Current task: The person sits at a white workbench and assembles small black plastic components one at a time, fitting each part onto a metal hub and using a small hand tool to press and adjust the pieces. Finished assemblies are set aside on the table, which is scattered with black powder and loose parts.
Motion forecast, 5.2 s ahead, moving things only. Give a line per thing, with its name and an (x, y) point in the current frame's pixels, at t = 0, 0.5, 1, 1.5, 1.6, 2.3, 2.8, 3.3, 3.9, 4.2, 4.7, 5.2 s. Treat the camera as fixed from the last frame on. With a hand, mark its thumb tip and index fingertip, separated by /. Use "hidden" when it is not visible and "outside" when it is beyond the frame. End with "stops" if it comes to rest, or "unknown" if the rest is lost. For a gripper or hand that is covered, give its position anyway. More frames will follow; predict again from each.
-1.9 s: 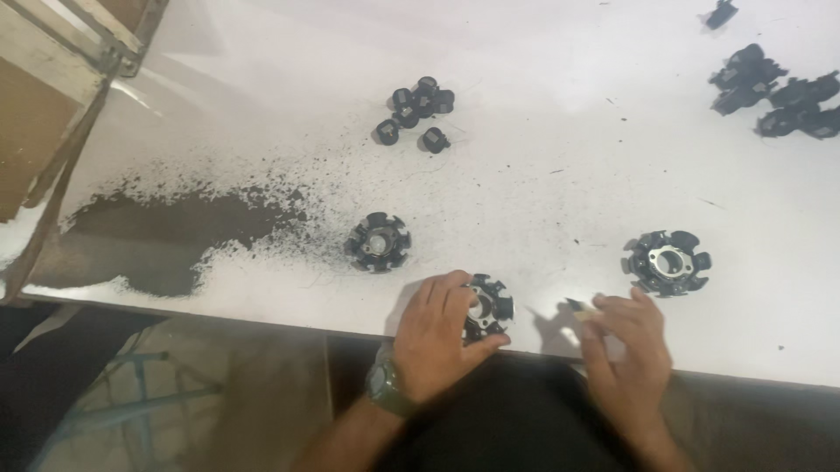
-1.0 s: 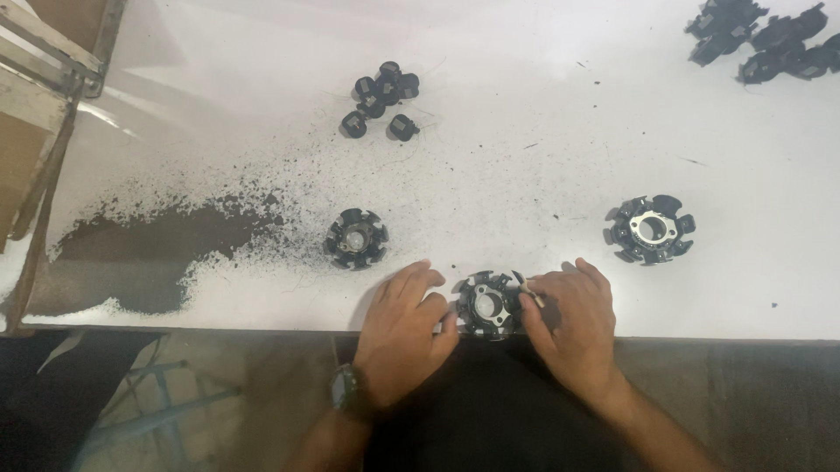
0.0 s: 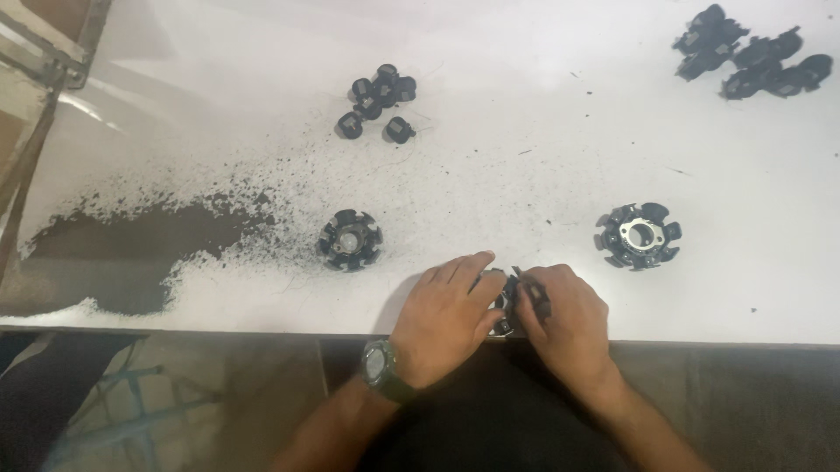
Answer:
small blade tool with cream handle: (528, 283) (532, 283) (526, 316) (522, 312) (523, 312) (526, 314) (529, 309) (527, 298) (525, 297) (525, 299) (517, 318) (522, 324)
left hand: (498, 317)/(500, 278) (499, 306)/(492, 290) (496, 307)/(490, 295) (492, 304)/(489, 294) (495, 308)/(493, 296) (492, 296)/(489, 294) (463, 278)/(456, 275) (492, 293)/(488, 277) (481, 293)/(478, 283) (481, 308)/(485, 295) (482, 296)/(479, 284) (474, 307)/(473, 296)
right hand: (519, 292)/(526, 278) (529, 289)/(539, 277) (522, 321)/(529, 305) (514, 312)/(522, 296) (514, 311)/(520, 297) (520, 314)/(523, 300) (520, 310)/(526, 298) (519, 295)/(528, 285) (516, 295)/(526, 285) (514, 294)/(521, 285) (506, 314)/(513, 303) (508, 317)/(514, 308)

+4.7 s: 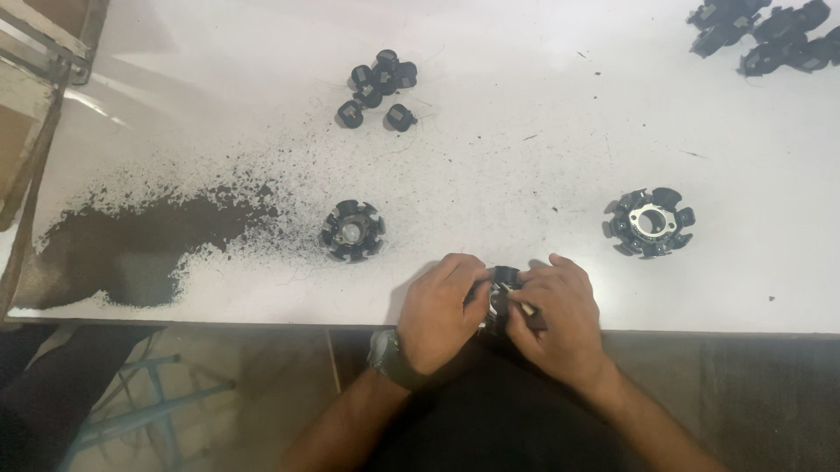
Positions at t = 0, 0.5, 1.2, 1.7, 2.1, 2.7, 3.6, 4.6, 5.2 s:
black stator with metal hub: (501, 299) (501, 298) (517, 292) (618, 229) (629, 230) stops
black stator with metal hub: (352, 231) (352, 231) (352, 231) (368, 227) (481, 293) (484, 291) (490, 291) stops
small blade tool with cream handle: (524, 307) (528, 313) (539, 297) (643, 224) (590, 275) (522, 290) (525, 299) (519, 303) (518, 305)
left hand: (487, 285)/(484, 273) (479, 297)/(478, 285) (434, 319)/(439, 307) (413, 236)/(345, 185) (496, 332)/(479, 247) (488, 295)/(472, 270) (490, 293)/(484, 273) (494, 292)/(489, 282) (483, 290)/(480, 286)
right hand: (512, 304)/(519, 292) (514, 306)/(520, 297) (530, 297)/(536, 284) (632, 225)/(649, 227) (592, 277)/(604, 273) (514, 290)/(519, 276) (516, 300)/(521, 282) (511, 304)/(512, 286) (511, 308)/(511, 288)

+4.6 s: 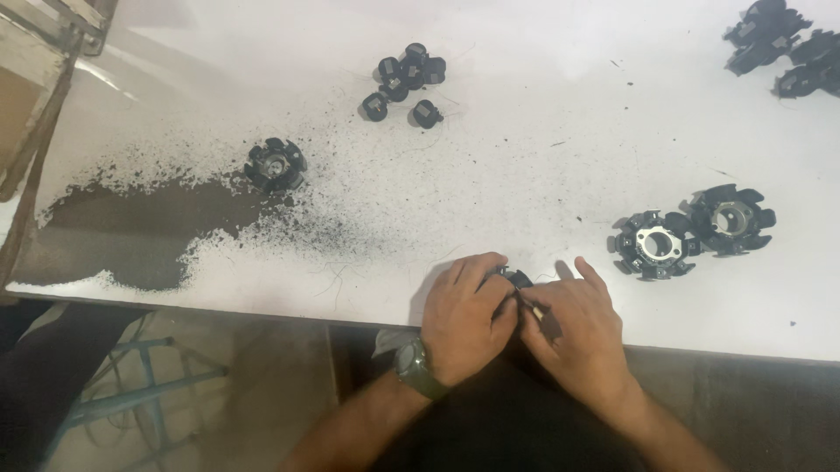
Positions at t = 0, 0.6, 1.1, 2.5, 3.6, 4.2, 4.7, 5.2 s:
black stator with metal hub: (509, 296) (511, 294) (498, 297) (507, 303) (505, 313) (503, 310) (504, 307) (544, 278)
small blade tool with cream handle: (535, 311) (533, 313) (560, 299) (549, 291) (531, 320) (513, 312) (510, 309) (595, 270)
left hand: (510, 298)/(506, 287) (499, 295)/(497, 290) (460, 272)/(450, 261) (491, 301)/(495, 285) (491, 300)/(494, 287) (484, 311)/(483, 307) (482, 308)/(483, 304) (378, 259)/(354, 223)
right hand: (526, 311)/(530, 293) (525, 315)/(529, 295) (552, 302)/(562, 287) (528, 293)/(535, 278) (518, 318)/(521, 304) (513, 324)/(515, 313) (514, 316)/(514, 307) (585, 275)/(597, 266)

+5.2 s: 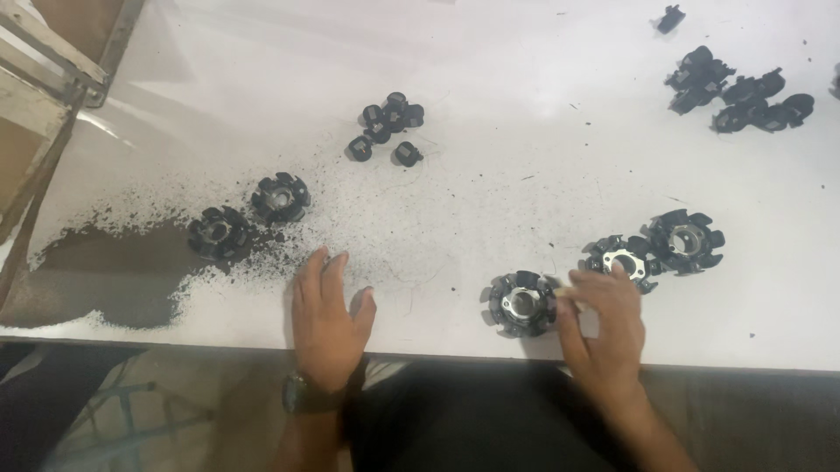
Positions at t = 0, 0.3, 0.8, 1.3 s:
black stator with metal hub: (522, 303) (522, 303) (627, 264) (628, 275)
small blade tool with cream handle: (564, 291) (528, 231) stops
left hand: (366, 291)/(343, 257) (382, 296)/(357, 259) (383, 298)/(357, 260) (381, 294)/(363, 265)
right hand: (560, 298)/(569, 288) (508, 312)/(530, 288) (589, 299)/(618, 275) (592, 303)/(626, 291)

